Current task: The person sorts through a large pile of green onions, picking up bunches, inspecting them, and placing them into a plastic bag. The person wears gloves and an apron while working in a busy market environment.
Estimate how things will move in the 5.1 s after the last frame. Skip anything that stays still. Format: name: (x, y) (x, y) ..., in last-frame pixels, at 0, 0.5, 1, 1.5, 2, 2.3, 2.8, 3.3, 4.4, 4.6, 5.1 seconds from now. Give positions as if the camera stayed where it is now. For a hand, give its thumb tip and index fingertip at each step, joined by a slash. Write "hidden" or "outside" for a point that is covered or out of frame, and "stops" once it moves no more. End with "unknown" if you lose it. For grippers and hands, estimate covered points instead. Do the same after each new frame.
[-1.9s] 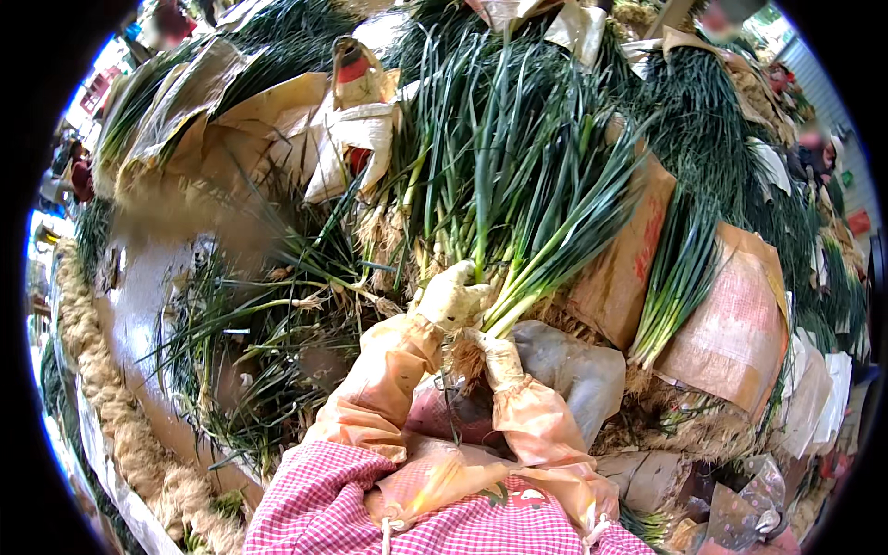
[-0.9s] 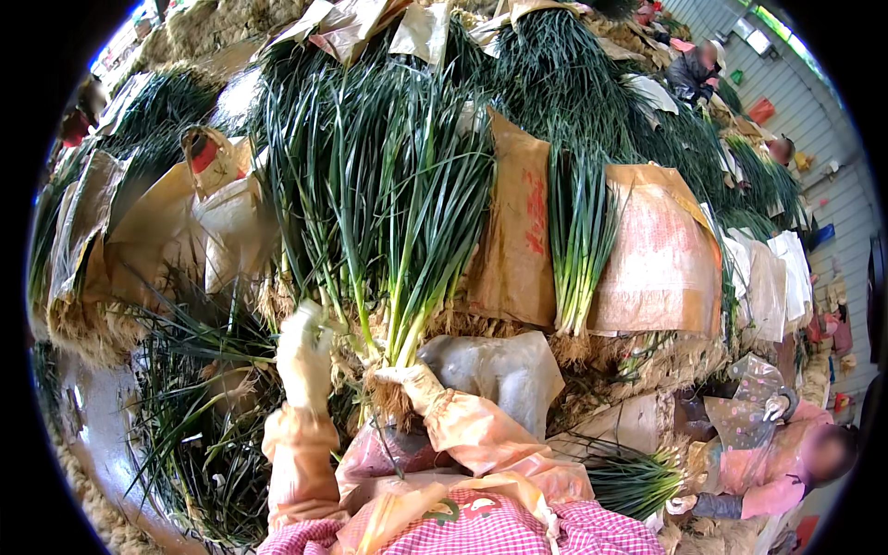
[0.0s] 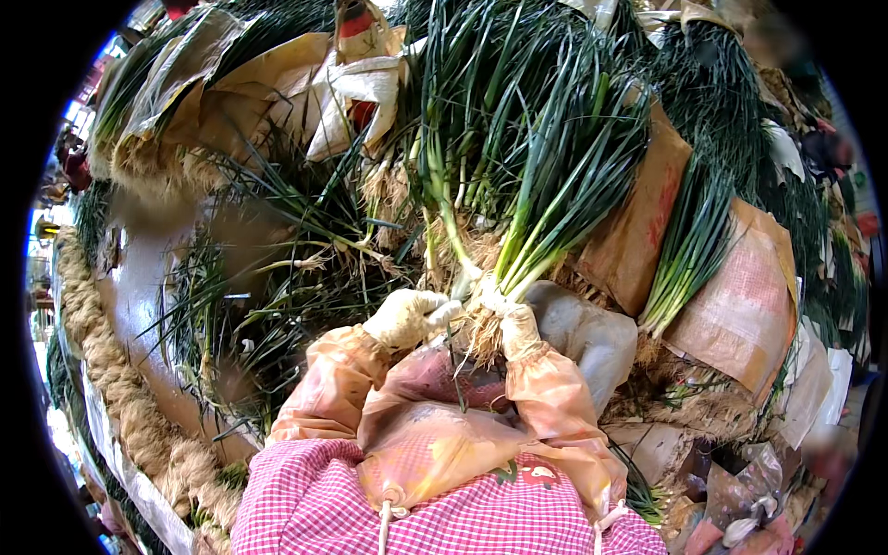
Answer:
bunch of green onions: (552, 222) (564, 218) (544, 209) (543, 210) (552, 210) (543, 213) (557, 201) (562, 197) (555, 222) (556, 222) (551, 211)
single green onion: (441, 201) (423, 180) (320, 189) (320, 189) hidden hidden hidden hidden hidden hidden hidden
single green onion: hidden hidden (387, 216) (410, 200) (183, 220) (126, 231) (262, 252) stops
single green onion: hidden hidden hidden hidden hidden hidden (413, 114) (478, 187) (445, 199) (325, 239) (315, 254)
left hand: (458, 313)/(451, 323) (431, 238)/(431, 240) (379, 257)/(358, 249) (422, 237)/(464, 248) (167, 322)/(221, 287) (166, 271)/(174, 250) (430, 166)/(417, 165) (456, 261)/(455, 260) (478, 260)/(484, 257) (397, 245)/(402, 234) (429, 215)/(419, 209)
right hand: (486, 298)/(484, 287) (495, 309)/(483, 285) (499, 304)/(487, 279) (491, 307)/(477, 290) (494, 313)/(482, 292) (493, 312)/(484, 294) (493, 301)/(488, 281) (506, 307)/(504, 290) (500, 320)/(491, 295) stops

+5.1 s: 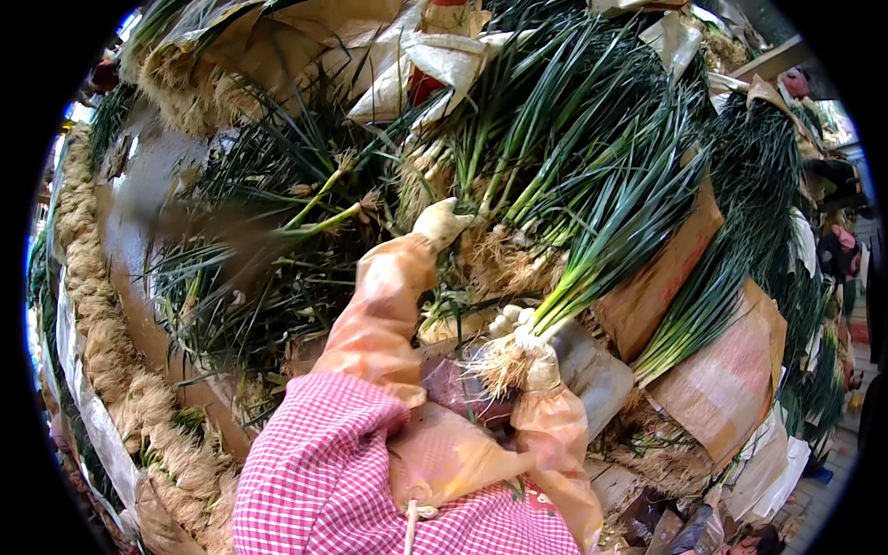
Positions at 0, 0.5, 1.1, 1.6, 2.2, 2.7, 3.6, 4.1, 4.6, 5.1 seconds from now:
bunch of green onions: (604, 257) (599, 262) (604, 266) (604, 271) (599, 272) (597, 274) (614, 366) (617, 408) (693, 434) (729, 442)
single green onion: (472, 166) (307, 161) (327, 209) stops
left hand: (475, 215)/(466, 204) (327, 196)/(328, 193) (503, 253)/(515, 258) (485, 285)/(486, 272) (503, 308)/(497, 311) (515, 304)/(501, 312) (456, 136)/(455, 130) (519, 161)/(521, 158) (491, 398)/(489, 407) (550, 488)/(565, 468)
right hand: (526, 339)/(524, 313) (523, 337)/(518, 312) (524, 337)/(520, 312) (515, 328)/(517, 310) (516, 334)/(517, 315) (506, 328)/(513, 312) (553, 490)/(529, 437) (548, 512)/(530, 462) (586, 497)/(590, 442) (644, 492)/(676, 437)

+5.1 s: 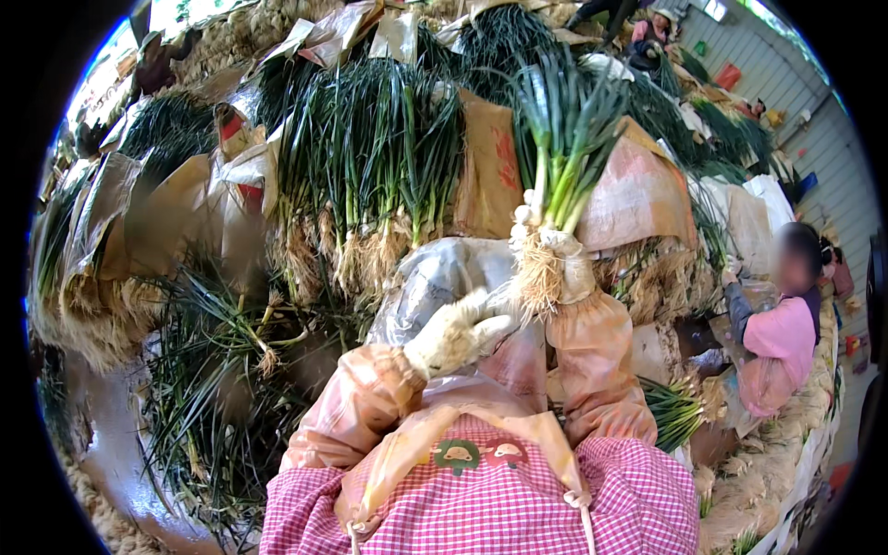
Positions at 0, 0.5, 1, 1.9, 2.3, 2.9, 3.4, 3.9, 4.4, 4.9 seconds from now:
bunch of green onions: (566, 155) (618, 98) (538, 185) (546, 192) stops
bunch of green onions: hidden hidden hidden hidden hidden (329, 159) (359, 199) (346, 217) (355, 217) (380, 196)
large bunch of untrimmed green onions: (402, 173) (402, 173) (402, 173) (420, 164) (375, 122) (322, 157) stops
left hand: (500, 319)/(499, 301) (507, 247)/(512, 253) (386, 245)/(360, 230) (426, 229)/(392, 193) (374, 162)/(364, 139) (326, 197)/(344, 200) (368, 230)/(385, 234) (376, 245)/(369, 263) (358, 287)/(353, 270) (368, 204)/(358, 206)
right hand: (551, 239)/(530, 196) (548, 145)/(554, 117) (528, 250)/(525, 251) (442, 205)/(440, 199) (382, 158)/(373, 157) (382, 222)/(385, 211) (392, 257)/(385, 256) (390, 274)/(397, 266) (391, 264)/(390, 248) (407, 242)/(392, 244)

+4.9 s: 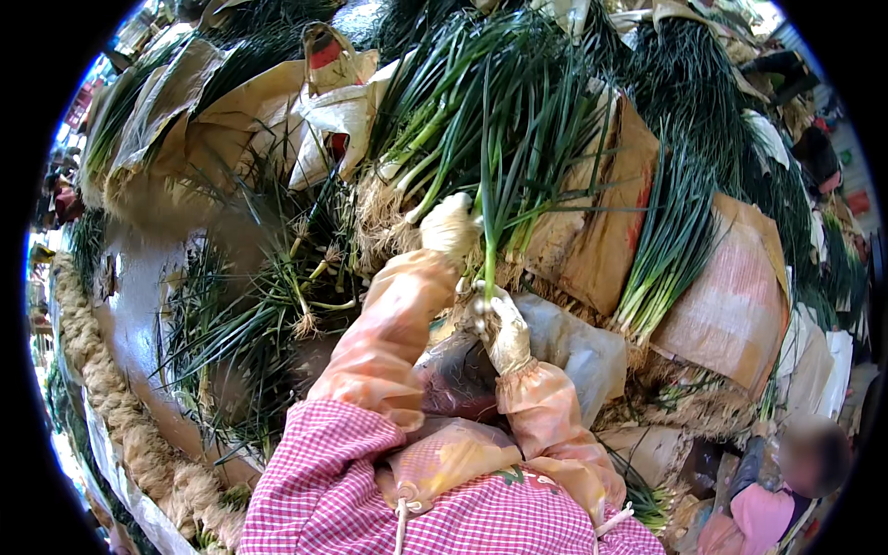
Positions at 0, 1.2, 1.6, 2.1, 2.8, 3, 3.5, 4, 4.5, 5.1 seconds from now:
bunch of green onions: (490, 222) (508, 237) (500, 239) (549, 237) (609, 272) (603, 222) (534, 247) (539, 246) (525, 244) (525, 246)
left hand: (473, 213)/(461, 209) (476, 279)/(466, 294) (445, 286)/(448, 277) (523, 346)/(503, 334) (408, 180)/(409, 172) (519, 251)/(501, 247) (494, 245)/(497, 247) (479, 250)/(480, 236) (482, 302)/(482, 295) (447, 317)/(453, 306)
right hand: (497, 296)/(480, 288) (462, 315)/(482, 310) (480, 313)/(476, 295) (514, 320)/(495, 311) (579, 373)/(571, 395) (564, 299)/(552, 311) (467, 298)/(467, 295) (492, 301)/(490, 290) (493, 307)/(491, 292) (487, 307)/(491, 293)

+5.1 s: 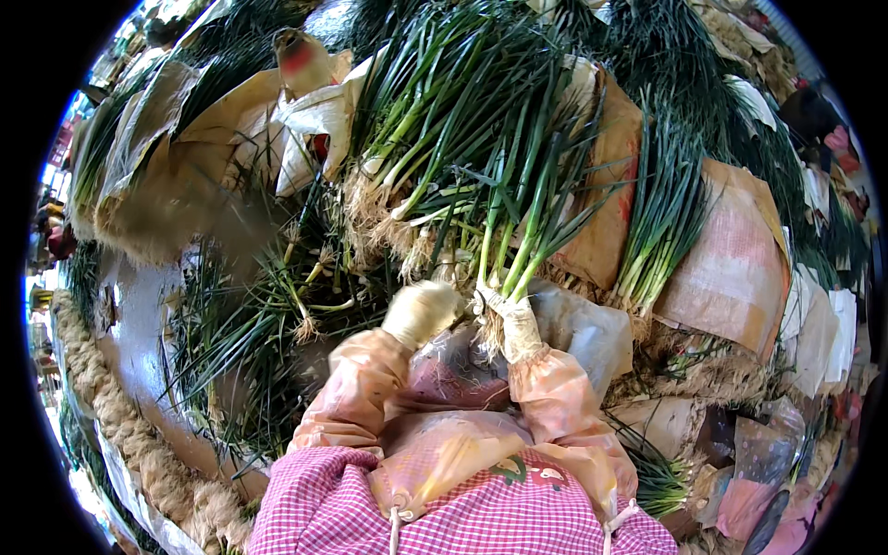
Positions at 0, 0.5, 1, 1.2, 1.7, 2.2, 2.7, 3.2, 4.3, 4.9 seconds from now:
bunch of green onions: (520, 225) (540, 257) (505, 187) (495, 202) (501, 212) (495, 218) (491, 220) (509, 213) (525, 217) (520, 218)
left hand: (449, 305)/(454, 293) (494, 151)/(494, 148) (483, 222)/(496, 226) (461, 231)/(474, 229) (469, 261)/(476, 269) (476, 279)/(471, 281) (470, 298)/(475, 298) (425, 352)/(431, 348) (469, 249)/(477, 261) (467, 283)/(460, 285)
right hand: (487, 290)/(491, 276) (519, 359)/(530, 333) (491, 275)/(473, 267) (490, 281)/(481, 270) (478, 293)/(478, 277) (473, 294)/(478, 281) (473, 289)/(463, 281) (484, 283)/(468, 273) (472, 293)/(475, 278) (462, 296)/(472, 283)

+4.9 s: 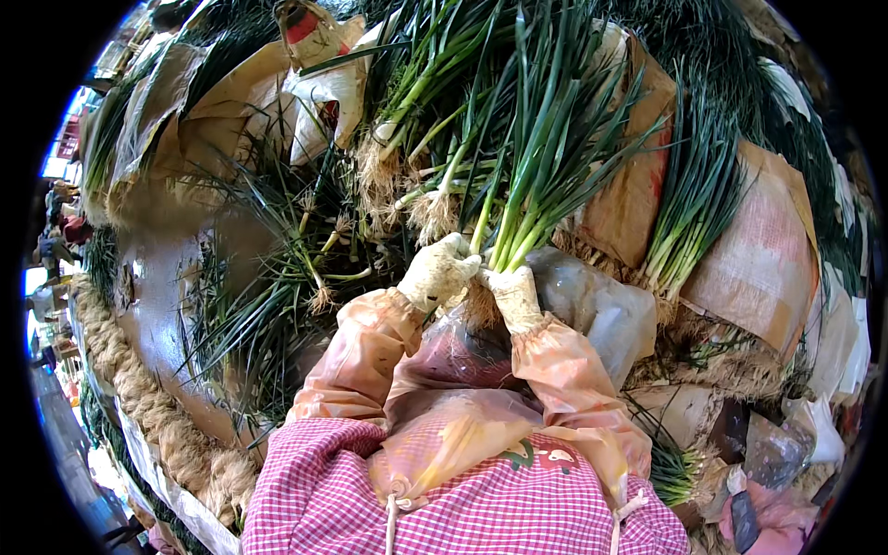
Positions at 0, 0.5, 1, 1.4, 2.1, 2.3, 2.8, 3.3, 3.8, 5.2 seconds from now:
bunch of green onions: (534, 187) (535, 186) (530, 191) (589, 264) (550, 175) (542, 180) (547, 181) (555, 179) (549, 184) (617, 218)
left hand: (477, 257)/(470, 259) (492, 269)/(503, 258) (476, 187)/(464, 161) (302, 144)/(312, 137) (448, 173)/(448, 177) (499, 221)/(503, 217) (446, 192)/(447, 205) (403, 137)/(375, 119) (380, 122)/(388, 117) (474, 228)/(464, 198)
right hand: (473, 270)/(483, 256) (493, 281)/(488, 260) (489, 281)/(481, 260) (564, 396)/(551, 380) (505, 261)/(496, 260) (492, 265)/(488, 257) (486, 261)/(489, 254) (499, 271)/(489, 264) (509, 276)/(500, 268) (583, 322)/(575, 313)

